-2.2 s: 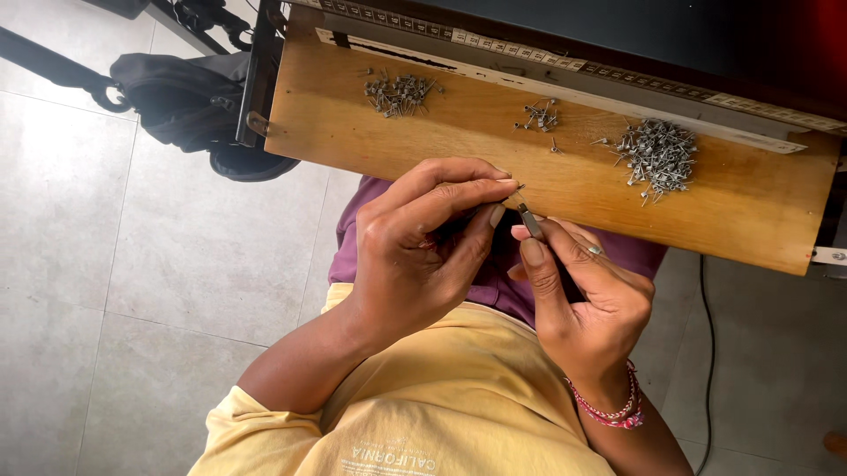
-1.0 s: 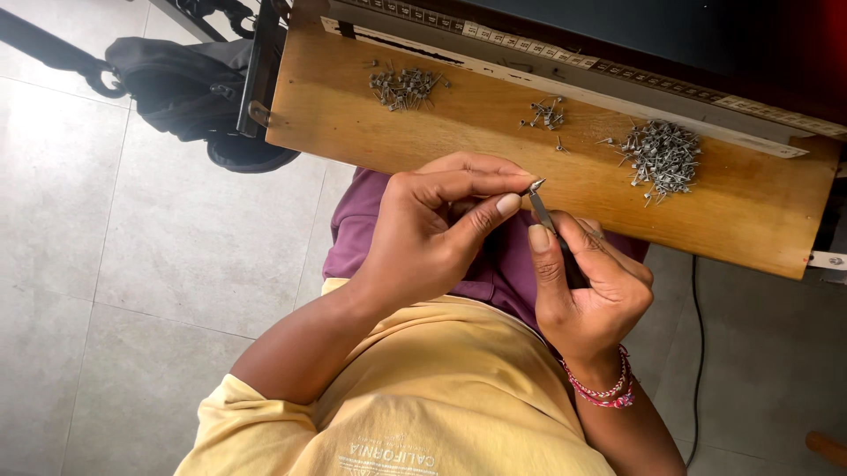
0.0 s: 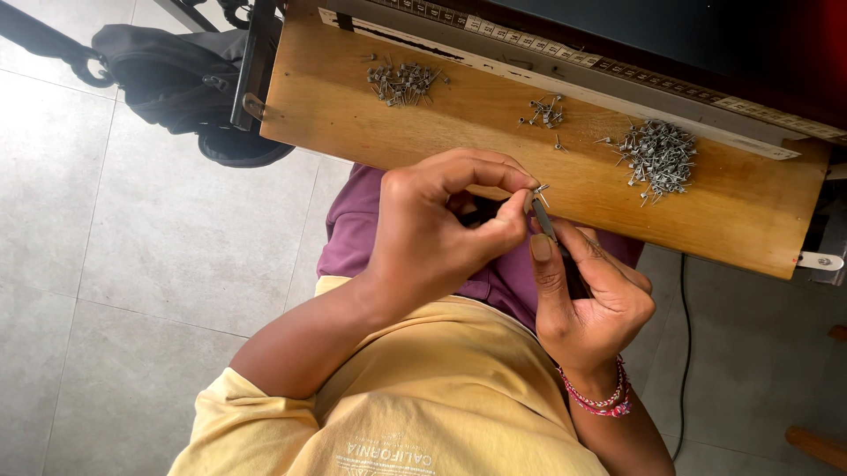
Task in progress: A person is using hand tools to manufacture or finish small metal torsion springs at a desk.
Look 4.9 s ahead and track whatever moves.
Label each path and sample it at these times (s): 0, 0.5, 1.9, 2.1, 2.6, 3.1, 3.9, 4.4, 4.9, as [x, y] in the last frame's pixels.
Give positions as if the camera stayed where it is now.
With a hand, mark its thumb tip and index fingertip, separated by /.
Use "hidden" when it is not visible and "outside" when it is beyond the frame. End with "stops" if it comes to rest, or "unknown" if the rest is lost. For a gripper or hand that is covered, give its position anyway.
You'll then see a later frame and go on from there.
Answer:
black-handled flat-nose pliers: [553, 241] [556, 243] [554, 250] [561, 248] [628, 183] [594, 158] [604, 192] [610, 213] [602, 218]
thin black mandrel tool: [492, 208] [493, 203] [489, 211] [490, 211] hidden hidden [456, 191] [502, 223] [501, 228]
small metal torsion spring: [539, 193] [535, 183] [536, 195] [536, 194] [465, 150] [464, 145] hidden hidden hidden
small metal torsion spring: [557, 143] [557, 143] [557, 143] [557, 143] [557, 143] hidden hidden [546, 221] [547, 229]
left hand: [528, 198]/[527, 192] [508, 197]/[527, 186] [509, 203]/[528, 193] [504, 202]/[526, 192] [431, 160]/[454, 141] [399, 178]/[439, 139] [471, 181]/[480, 176] [529, 220]/[541, 215] [530, 228]/[540, 223]
right hand: [542, 239]/[548, 217] [546, 239]/[528, 235] [540, 246]/[545, 226] [552, 242]/[544, 222] [597, 167]/[627, 159] [569, 149]/[588, 142] [559, 205]/[585, 182] [563, 230]/[593, 204] [554, 229]/[583, 209]

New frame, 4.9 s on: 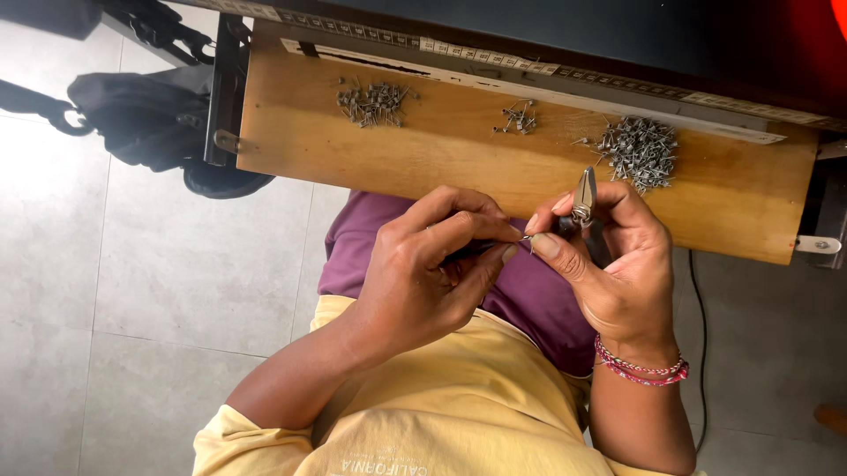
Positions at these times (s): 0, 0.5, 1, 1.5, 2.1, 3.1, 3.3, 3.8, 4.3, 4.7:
black-handled flat-nose pliers: [582, 225] [578, 226] [601, 222] [611, 220] [610, 245] [580, 235] [566, 233] [547, 253] [536, 245] [537, 240]
thin black mandrel tool: [478, 246] [483, 252] [494, 252] [493, 247] [495, 242] [473, 231] [471, 234] [459, 219] stops
small metal torsion spring: [527, 241] [530, 248] [545, 240] [544, 236] [542, 240] [513, 223] [516, 218] [493, 200] [503, 204] [496, 189]
left hand: [507, 244]/[516, 238] [511, 248]/[523, 244] [523, 250]/[535, 244] [523, 243]/[533, 236] [528, 249]/[526, 236] [499, 224]/[509, 211] [497, 228]/[509, 208] [479, 214]/[485, 200] [486, 215]/[486, 207] [478, 207]/[486, 191]
right hand: [536, 239]/[563, 218] [542, 242]/[557, 222] [554, 242]/[583, 214] [551, 244]/[593, 212] [545, 240]/[605, 231] [542, 229]/[556, 217] [524, 224]/[548, 213] [525, 246]/[534, 220] [517, 239]/[524, 219] [519, 234]/[525, 214]

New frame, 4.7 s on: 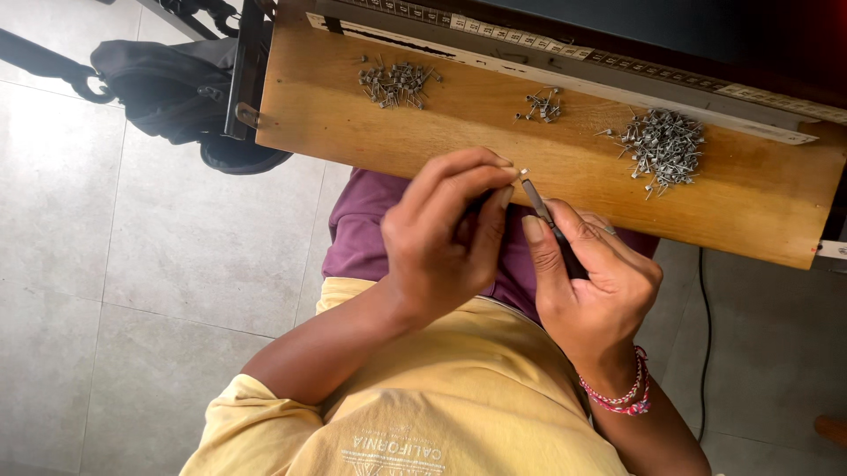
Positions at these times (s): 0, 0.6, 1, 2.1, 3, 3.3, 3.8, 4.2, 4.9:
black-handled flat-nose pliers: [555, 230] [548, 232] [555, 236] [589, 222] [548, 244] [552, 244] [552, 247] [561, 252] [563, 244]
thin black mandrel tool: [482, 198] [489, 201] [484, 196] [496, 219] [485, 205] [481, 206] [491, 209] [507, 212] [508, 212]
small metal torsion spring: [521, 172] [523, 180] [524, 177] [524, 207] [525, 185] [521, 188] [528, 202] [537, 193] [542, 198]
left hand: [499, 192]/[508, 176] [507, 195]/[513, 177] [489, 193]/[508, 188] [510, 212]/[507, 201] [498, 208]/[519, 193] [498, 204]/[509, 198] [511, 213]/[523, 199] [494, 217]/[528, 193] [524, 212]/[537, 195]
right hand: [537, 223]/[544, 203] [532, 227]/[537, 210] [541, 231]/[543, 213] [541, 216]/[573, 206] [531, 237]/[540, 215] [534, 238]/[543, 219] [537, 239]/[544, 222] [546, 240]/[552, 223] [549, 236]/[553, 221]

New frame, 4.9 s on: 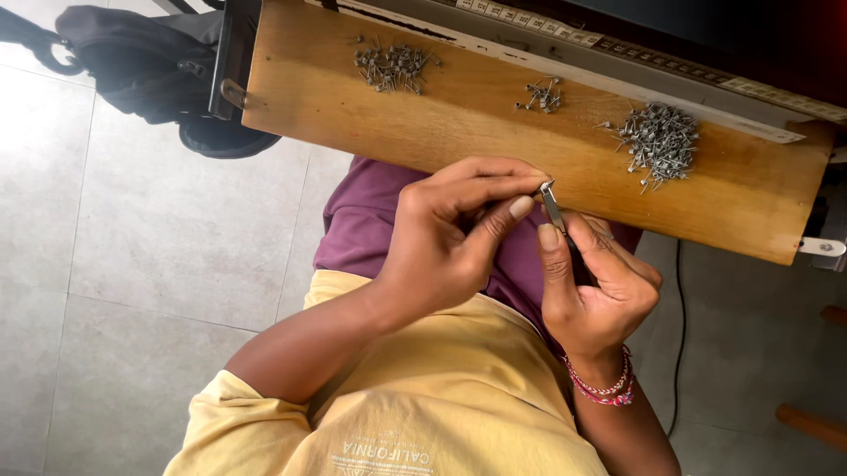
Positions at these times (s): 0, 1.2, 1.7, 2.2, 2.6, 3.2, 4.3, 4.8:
thin black mandrel tool: [511, 200] [509, 204] [513, 204] [509, 206] [505, 207] [493, 206] [491, 196] [494, 203]
left hand: [527, 200]/[542, 183] [528, 200]/[542, 188] [531, 207]/[533, 193] [497, 201]/[533, 187] [508, 201]/[525, 197] [513, 200]/[528, 182] [524, 199]/[532, 199] [522, 188]/[521, 182]
right hand: [550, 226]/[553, 211] [552, 231]/[562, 217] [559, 228]/[558, 217] [552, 223]/[556, 206] [547, 228]/[552, 216] [545, 229]/[547, 212] [548, 244]/[557, 228] [544, 239]/[552, 217]

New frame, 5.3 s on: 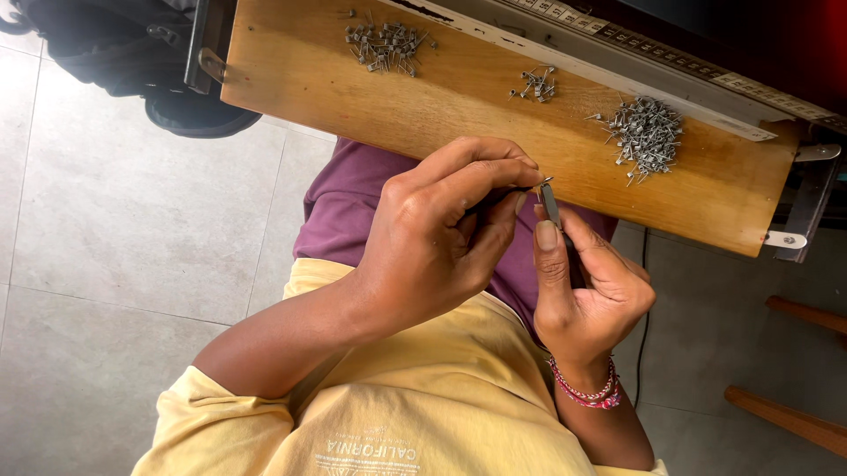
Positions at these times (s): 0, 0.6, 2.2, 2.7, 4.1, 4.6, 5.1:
black-handled flat-nose pliers: [559, 231] [554, 236] [544, 287] [544, 287] [544, 287] [546, 304] [593, 171]
thin black mandrel tool: [500, 194] [498, 192] [518, 126] [561, 167] [481, 191] hidden hidden
orange-handled cutters: hidden hidden [802, 203] [579, 235] outside hidden hidden
small metal torsion spring: [543, 184] [538, 179] [528, 100] [573, 149] [534, 196] [429, 121] hidden
left hand: [515, 190]/[534, 180] [508, 188]/[533, 178] [513, 138]/[509, 132] [555, 183]/[553, 169] [511, 197]/[531, 191] [353, 145]/[399, 86] [336, 130]/[383, 46]
right hand: [546, 228]/[549, 211] [541, 228]/[544, 213] [796, 261]/[712, 201] [579, 251]/[544, 251] outside [533, 302]/[539, 282] [564, 159]/[582, 158]

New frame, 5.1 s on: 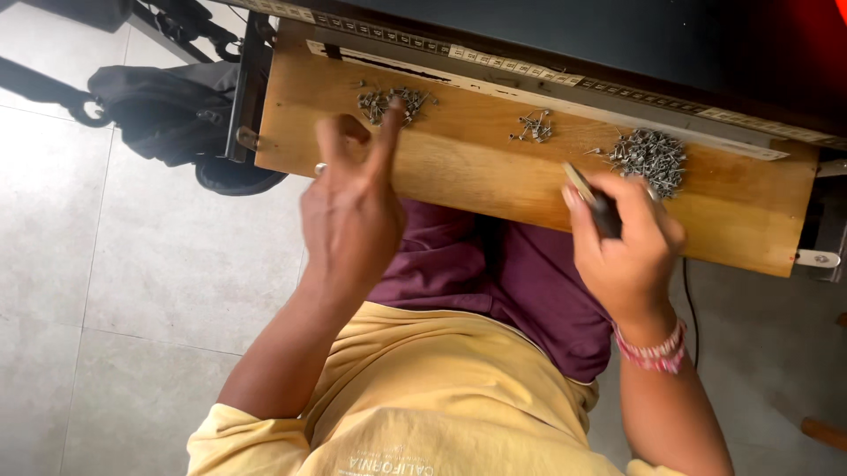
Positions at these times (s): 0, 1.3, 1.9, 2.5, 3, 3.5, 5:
black-handled flat-nose pliers: [597, 205] [629, 214] [558, 259] [558, 271] [563, 258] [555, 258] [565, 264]
thin black mandrel tool: hidden [509, 248] [486, 236] [495, 238] [493, 214] [498, 221] [516, 237]
small metal torsion spring: hidden [550, 238] [525, 223] [529, 226] [517, 198] [532, 200] [545, 217]
left hand: [358, 183]/[395, 109] [533, 245]/[542, 238] [511, 231]/[515, 222] [517, 233]/[518, 226] [507, 212]/[513, 191] [519, 217]/[528, 204] [521, 237]/[541, 217]
right hand: [570, 193]/[588, 192] [567, 243]/[599, 212] [564, 261]/[548, 223] [539, 257]/[543, 237] [545, 247]/[550, 231] [543, 252]/[542, 238] [553, 256]/[556, 236]

